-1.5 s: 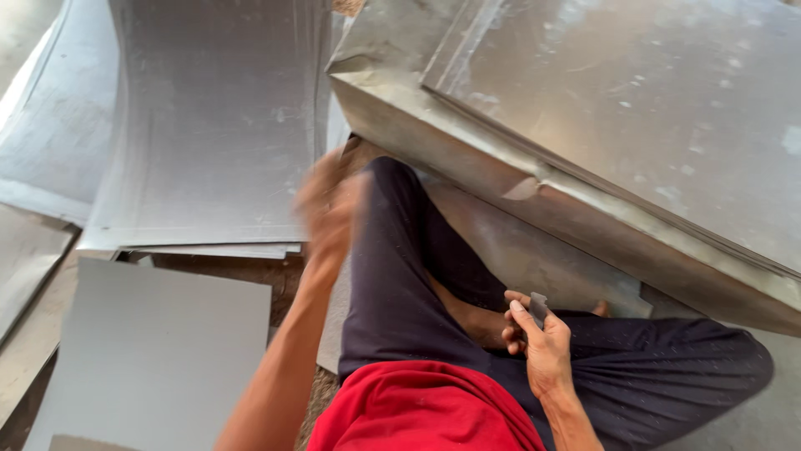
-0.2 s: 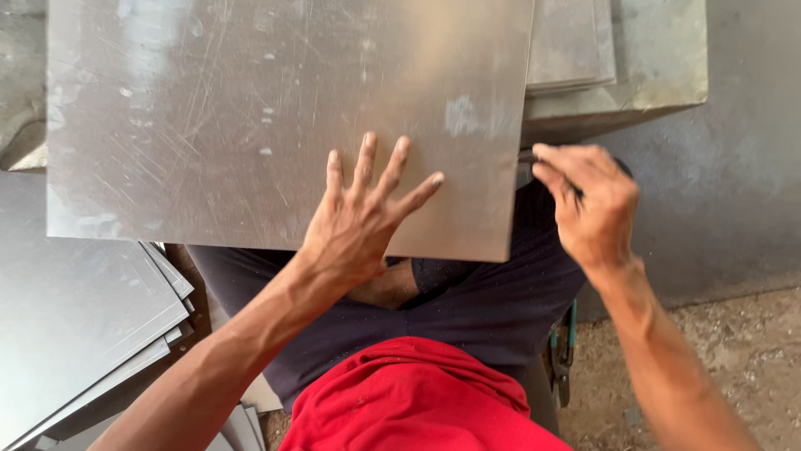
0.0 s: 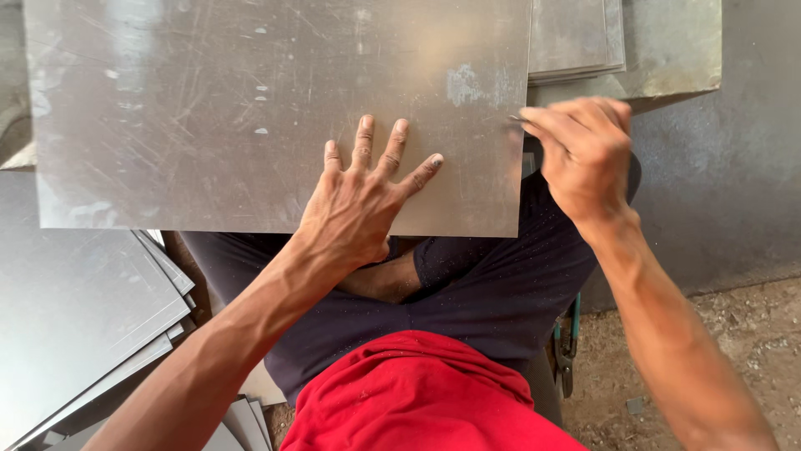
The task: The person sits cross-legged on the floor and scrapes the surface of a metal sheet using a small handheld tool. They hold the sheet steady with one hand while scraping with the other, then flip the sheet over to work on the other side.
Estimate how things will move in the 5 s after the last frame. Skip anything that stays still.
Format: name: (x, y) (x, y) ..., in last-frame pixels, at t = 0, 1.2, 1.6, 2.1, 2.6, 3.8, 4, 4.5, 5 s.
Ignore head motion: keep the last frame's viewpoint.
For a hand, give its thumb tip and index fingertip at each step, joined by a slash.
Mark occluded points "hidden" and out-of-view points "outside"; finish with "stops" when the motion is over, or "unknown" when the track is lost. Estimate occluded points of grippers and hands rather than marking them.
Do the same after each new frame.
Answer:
small flat metal scraper: (521, 121) (455, 216) (585, 203) (518, 162) (453, 123) (499, 155) (449, 106) (485, 145) (524, 186)
plain scratched metal sheet: (280, 90) (297, 113) (298, 109) (286, 105) (244, 97) (308, 108) (304, 116) (296, 110) (325, 108)
left hand: (372, 231)/(433, 155) (412, 194)/(467, 122) (399, 191)/(458, 127) (403, 188)/(457, 123) (334, 198)/(379, 146) (325, 195)/(371, 155) (318, 205)/(366, 164) (322, 215)/(372, 162) (372, 199)/(423, 134)
right hand: (527, 121)/(528, 113) (460, 204)/(468, 198) (587, 219)/(582, 200) (461, 224)/(469, 220) (470, 144)/(471, 138) (495, 165)/(496, 155) (457, 113)/(452, 114) (439, 222)/(447, 202) (516, 182)/(522, 171)

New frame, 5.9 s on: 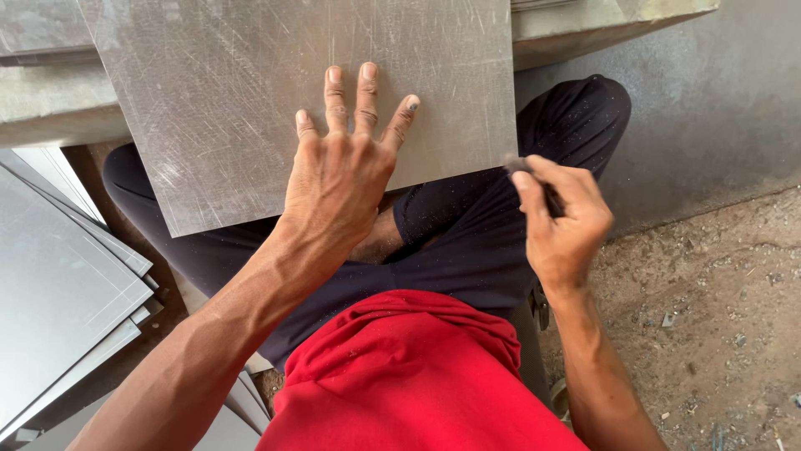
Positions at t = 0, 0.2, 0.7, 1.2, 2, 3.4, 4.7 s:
small flat metal scraper: (531, 178) (517, 173) (531, 189) (430, 105) (569, 189) (448, 199) (580, 162)
plain scratched metal sheet: (307, 56) (299, 60) (290, 61) (242, 51) (203, 103) (214, 93) (217, 73)
left hand: (359, 168)/(407, 103) (363, 165)/(411, 100) (316, 177)/(368, 116) (323, 159)/(356, 104) (135, 260)/(210, 177) (345, 165)/(400, 82) (333, 172)/(394, 100)
right hand: (520, 178)/(530, 165) (513, 176)/(525, 161) (523, 165)/(532, 152) (456, 108)/(441, 111) (572, 165)/(559, 160) (447, 212)/(449, 209) (586, 139)/(580, 131)

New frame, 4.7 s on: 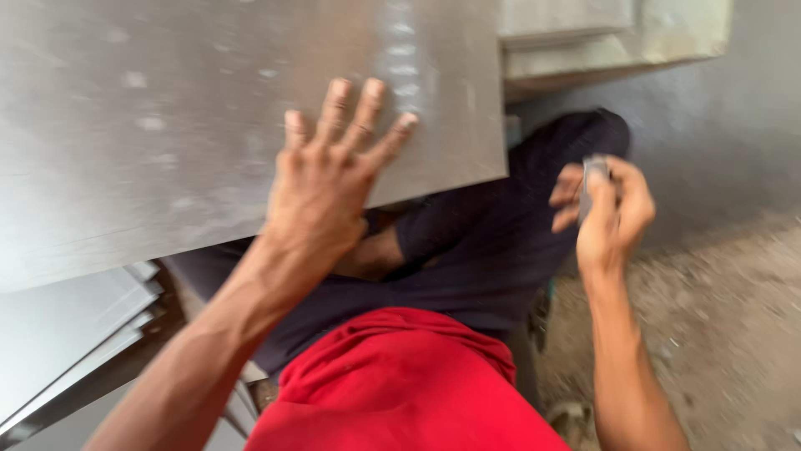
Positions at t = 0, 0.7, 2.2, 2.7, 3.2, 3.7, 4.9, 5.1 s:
small flat metal scraper: (592, 182) (498, 199) (535, 160) (414, 86) (459, 115) (506, 146) (525, 203) (440, 119)
plain scratched metal sheet: (232, 88) (178, 93) (246, 76) (259, 82) (257, 83) (287, 80) (255, 87) (227, 92)
left hand: (343, 186)/(407, 117) (283, 193)/(355, 127) (305, 244)/(329, 152) (286, 197)/(337, 150) (292, 207)/(342, 149) (358, 179)/(409, 103) (281, 208)/(339, 149) (256, 199)/(314, 148)
right hand: (599, 159)/(592, 151) (482, 176)/(490, 164) (514, 154)/(513, 134) (434, 94)/(433, 91) (428, 157)/(435, 163) (504, 140)/(507, 129) (500, 179)/(505, 165) (457, 139)/(455, 125)

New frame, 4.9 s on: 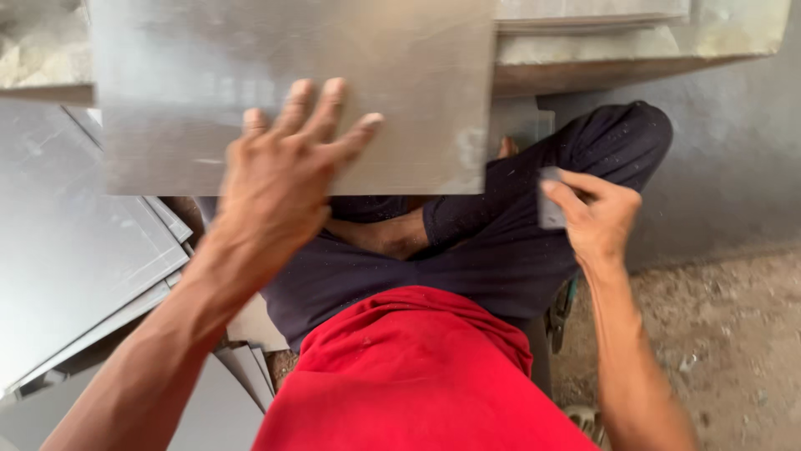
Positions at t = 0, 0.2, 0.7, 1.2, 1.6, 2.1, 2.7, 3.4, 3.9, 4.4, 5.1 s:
small flat metal scraper: (551, 199) (474, 105) (447, 94) (484, 214) (465, 222) (322, 297) (481, 287) (516, 118) (523, 152) (530, 183) (616, 200)
plain scratched metal sheet: (294, 53) (266, 55) (271, 56) (251, 49) (230, 49) outside (34, 213) stops
metal sheet with a row of square marks: (588, 9) (588, 9) (588, 9) (588, 9) (588, 9) (588, 9) outside (234, 26) (218, 35) (286, 28) (303, 30)
left hand: (305, 178)/(369, 125) (282, 167)/(346, 121) (298, 169)/(346, 116) (379, 289)/(353, 284) (236, 247)/(252, 259) outside (381, 65)/outside (300, 175)/(363, 121) (315, 174)/(381, 118) (393, 139)/(461, 75) (400, 148)/(463, 95)
right hand: (528, 172)/(534, 159) (489, 127)/(489, 112) (465, 90)/(442, 89) (478, 194)/(460, 192) (416, 218)/(425, 215) (303, 307)/(299, 288) (471, 275)/(461, 258) (523, 133)/(534, 118) (490, 95)/(480, 108) (523, 199)/(528, 199) (624, 192)/(617, 178)

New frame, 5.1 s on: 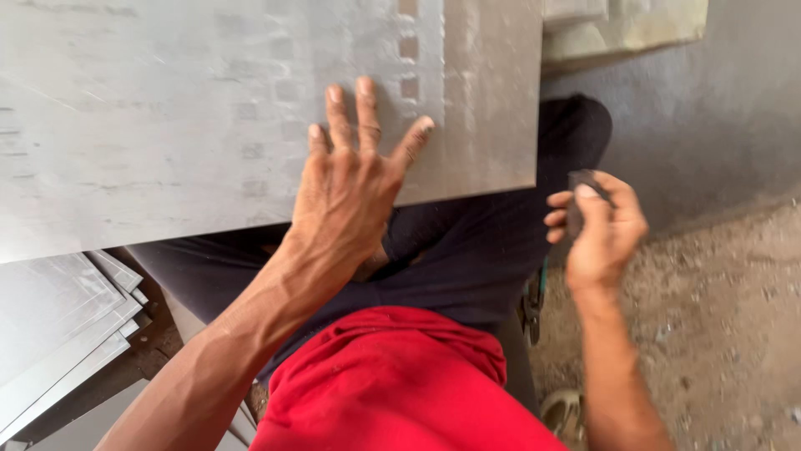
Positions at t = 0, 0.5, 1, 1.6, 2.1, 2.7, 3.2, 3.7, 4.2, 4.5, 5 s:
small flat metal scraper: (581, 198) (380, 216) (458, 109) (490, 150) (516, 183) (390, 237) (379, 222) (369, 208) (497, 174) (483, 176) (474, 204)
metal sheet with a row of square marks: (250, 88) (232, 96) (200, 105) (220, 109) (217, 162) (217, 139) (240, 129) (250, 125) (258, 118) (245, 123) (194, 134)
left hand: (367, 179)/(418, 122) (358, 189)/(400, 116) (312, 167)/(374, 117) (314, 178)/(359, 123) (312, 248)/(323, 149) (293, 241)/(328, 175) (326, 219)/(370, 144) (338, 197)/(387, 122) (334, 198)/(376, 127) (337, 190)/(373, 127) (283, 203)/(333, 138)
right hand: (587, 190)/(578, 177) (409, 213)/(415, 204) (463, 120)/(465, 109) (417, 202)/(418, 199) (516, 186)/(509, 170) (399, 185)/(380, 192) (437, 261)/(436, 263) (391, 190)/(401, 193) (500, 183)/(503, 170) (482, 182)/(491, 167) (449, 189)/(455, 184)

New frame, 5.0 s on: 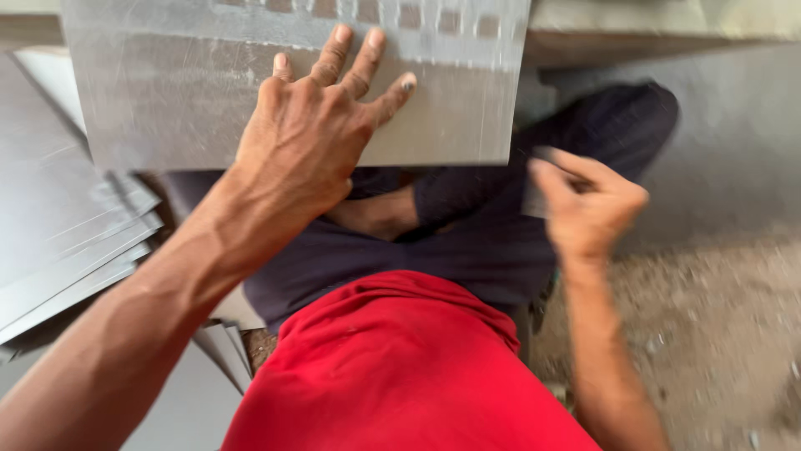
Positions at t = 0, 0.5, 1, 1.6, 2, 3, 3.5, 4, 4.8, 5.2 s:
small flat metal scraper: (538, 183) (489, 223) (443, 260) (556, 147) (477, 164) (538, 22) (575, 170) (505, 125) (548, 87) (566, 70)
metal sheet with a row of square marks: (294, 31) (253, 28) (293, 5) (211, 23) (231, 15) (262, 29) (304, 27) (290, 19) stops
left hand: (334, 147)/(404, 83) (300, 143)/(364, 82) (297, 163)/(363, 114) (332, 159)/(411, 99) (345, 147)/(417, 85) (374, 157)/(439, 89) (406, 122)/(494, 47) (403, 135)/(491, 48) (410, 132)/(489, 51) (372, 107)/(457, 57)
right hand: (514, 162)/(521, 158) (486, 104)/(471, 102) (460, 209)/(457, 207) (563, 178)/(568, 159) (493, 131)/(479, 126) (548, 41)/(544, 40) (566, 179)/(571, 174) (538, 111)/(543, 120) (493, 146)/(501, 133) (572, 100)/(577, 84)

